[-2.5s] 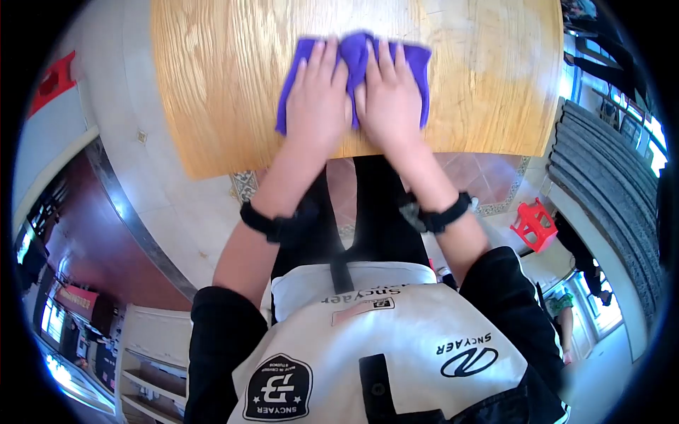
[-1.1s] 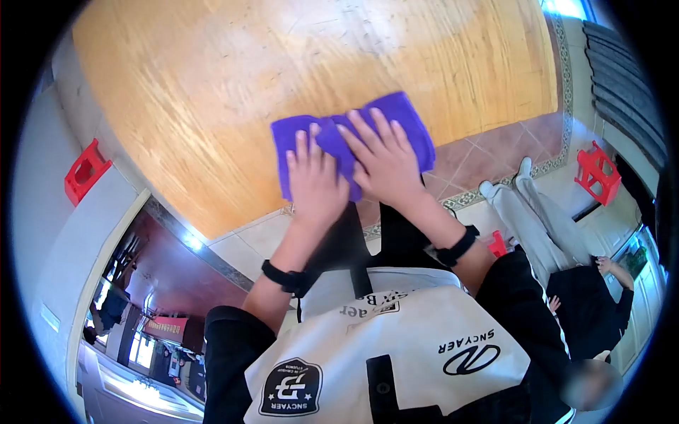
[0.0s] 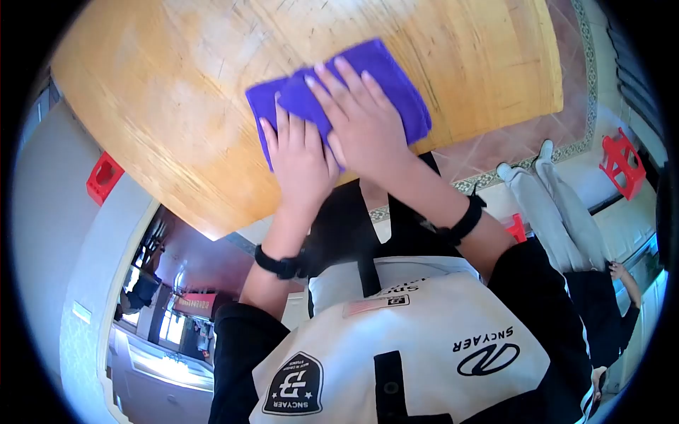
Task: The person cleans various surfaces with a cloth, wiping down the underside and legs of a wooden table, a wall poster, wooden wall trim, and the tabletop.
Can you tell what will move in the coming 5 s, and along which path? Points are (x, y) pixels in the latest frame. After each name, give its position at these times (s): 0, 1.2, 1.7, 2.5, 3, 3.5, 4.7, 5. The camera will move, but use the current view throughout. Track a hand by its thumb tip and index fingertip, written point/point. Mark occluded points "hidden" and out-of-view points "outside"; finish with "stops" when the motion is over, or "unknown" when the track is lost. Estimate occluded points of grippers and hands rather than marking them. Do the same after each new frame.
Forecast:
purple cloth: (334, 106) (314, 83) (403, 111) (458, 68) (486, 37) (464, 87) (378, 41) outside
left hand: (324, 139)/(310, 115) (309, 110)/(292, 82) (395, 137)/(388, 105) (443, 86)/(447, 54) (469, 48)/(478, 8) (450, 96)/(468, 63) (362, 61)/(360, 21) outside
right hand: (331, 125)/(312, 83) (312, 91)/(295, 51) (415, 123)/(413, 83) (463, 72)/(486, 39) (484, 44)/(514, 20) (465, 91)/(495, 62) (377, 42)/outside outside

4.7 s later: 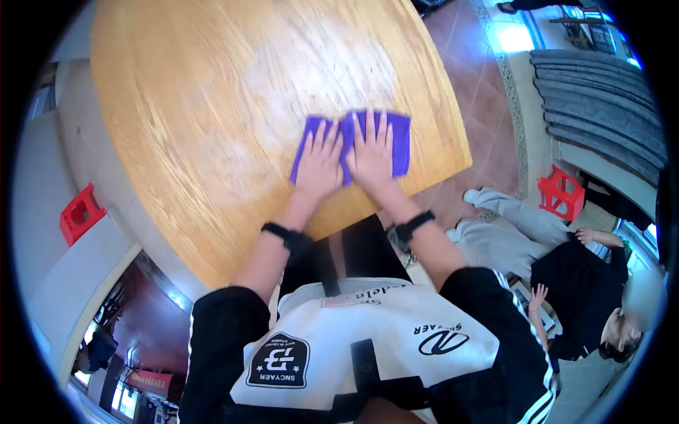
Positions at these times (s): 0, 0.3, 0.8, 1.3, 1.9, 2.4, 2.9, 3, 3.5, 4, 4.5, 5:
purple cloth: (350, 146) (351, 85) (365, 179) (349, 105) (346, 102) (388, 166) (424, 123) (426, 133) (389, 186) (260, 238) (227, 249) (191, 202)
left hand: (340, 159)/(340, 132) (343, 91)/(342, 62) (357, 190)/(360, 163) (340, 118)/(337, 88) (325, 107)/(321, 77) (372, 166)/(375, 136) (436, 134)/(443, 106) (432, 147)/(442, 119) (378, 204)/(380, 174) (257, 257)/(241, 238) (227, 261)/(212, 244) (188, 212)/(176, 192)
right hand: (350, 147)/(356, 116) (352, 80)/(358, 52) (367, 180)/(375, 152) (349, 104)/(353, 74) (361, 99)/(370, 71) (403, 174)/(420, 152) (451, 128)/(457, 129) (454, 136)/(459, 130) (392, 187)/(412, 164) (256, 245)/(252, 221) (232, 242)/(225, 223) (195, 195)/(195, 172)

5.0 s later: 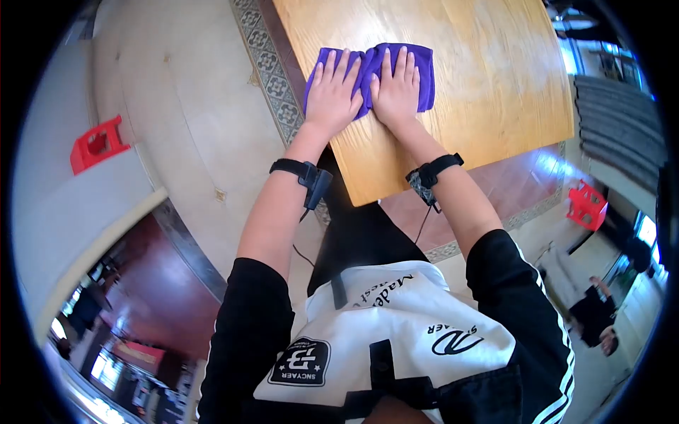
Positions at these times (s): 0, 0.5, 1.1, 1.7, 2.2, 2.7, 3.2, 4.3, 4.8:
purple cloth: (368, 81) (363, 84) (344, 54) outside outside outside outside outside outside
left hand: (359, 90)/(359, 58) (347, 96)/(362, 66) (337, 47)/(365, 35) outside outside outside unknown
right hand: (372, 76)/(389, 51) (366, 87)/(387, 65) (337, 60)/(376, 56) (309, 2)/outside outside outside unknown

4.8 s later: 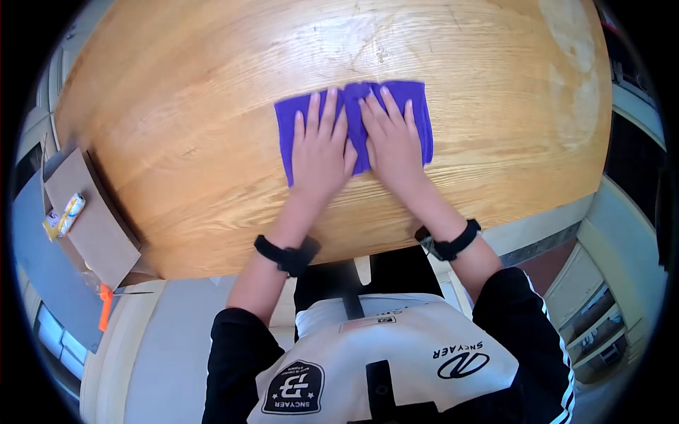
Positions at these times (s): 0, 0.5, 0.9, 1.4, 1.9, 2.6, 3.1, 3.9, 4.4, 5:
purple cloth: (355, 128) (359, 140) (349, 113) (348, 85) (404, 143) (406, 119) (414, 55) (239, 219) (212, 263) (206, 272)
left hand: (348, 140)/(343, 106) (352, 151)/(346, 117) (346, 121)/(335, 83) (343, 97)/(332, 67) (396, 156)/(398, 113) (389, 129)/(396, 85) (408, 57)/(406, 19) (238, 226)/(213, 208) (216, 269)/(193, 258) (208, 277)/(195, 266)
right hand: (367, 136)/(360, 102) (372, 144)/(364, 112) (370, 113)/(366, 78) (366, 91)/(358, 55) (419, 150)/(418, 117) (424, 139)/(436, 102) (424, 63)/(429, 30) (245, 221)/(222, 201) (223, 262)/(201, 250) (213, 272)/(196, 266)

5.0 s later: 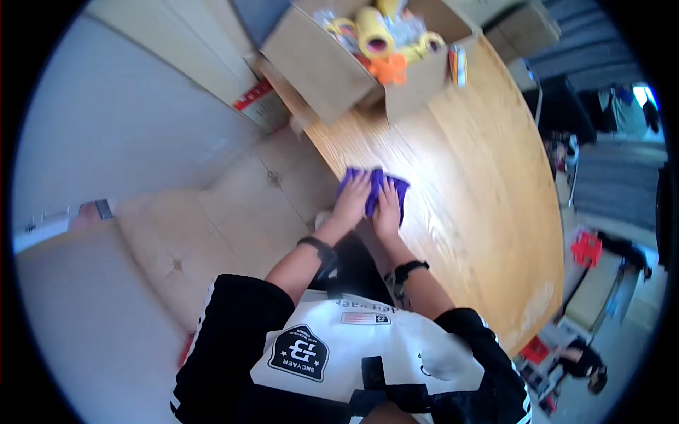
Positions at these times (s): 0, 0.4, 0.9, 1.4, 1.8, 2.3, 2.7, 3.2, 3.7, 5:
purple cloth: (373, 193) (279, 168) hidden outside hidden hidden hidden hidden hidden hidden
left hand: (366, 194)/(371, 178) (275, 182)/(278, 159) unknown
right hand: (377, 201)/(378, 182) (299, 167)/(286, 153) unknown

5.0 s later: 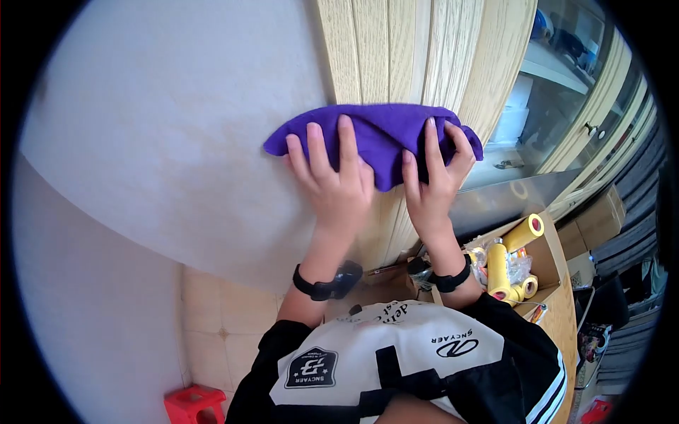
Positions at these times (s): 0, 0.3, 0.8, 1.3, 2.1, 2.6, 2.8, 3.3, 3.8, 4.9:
purple cloth: (376, 142) (376, 150) (366, 155) (367, 151) (374, 29) (378, 25) outside (393, 2) outside (377, 175)
left hand: (354, 156)/(341, 120) (364, 163)/(358, 127) (371, 170)/(363, 136) (373, 170)/(365, 129) (392, 51)/outside (399, 49)/outside outside (402, 34)/outside outside (370, 173)/(394, 144)
right hand: (409, 152)/(425, 123) (414, 142)/(425, 124) (383, 168)/(380, 134) (386, 169)/(385, 129) (392, 51)/outside (401, 40)/outside (416, 2)/outside (433, 6)/outside outside (406, 199)/(412, 161)

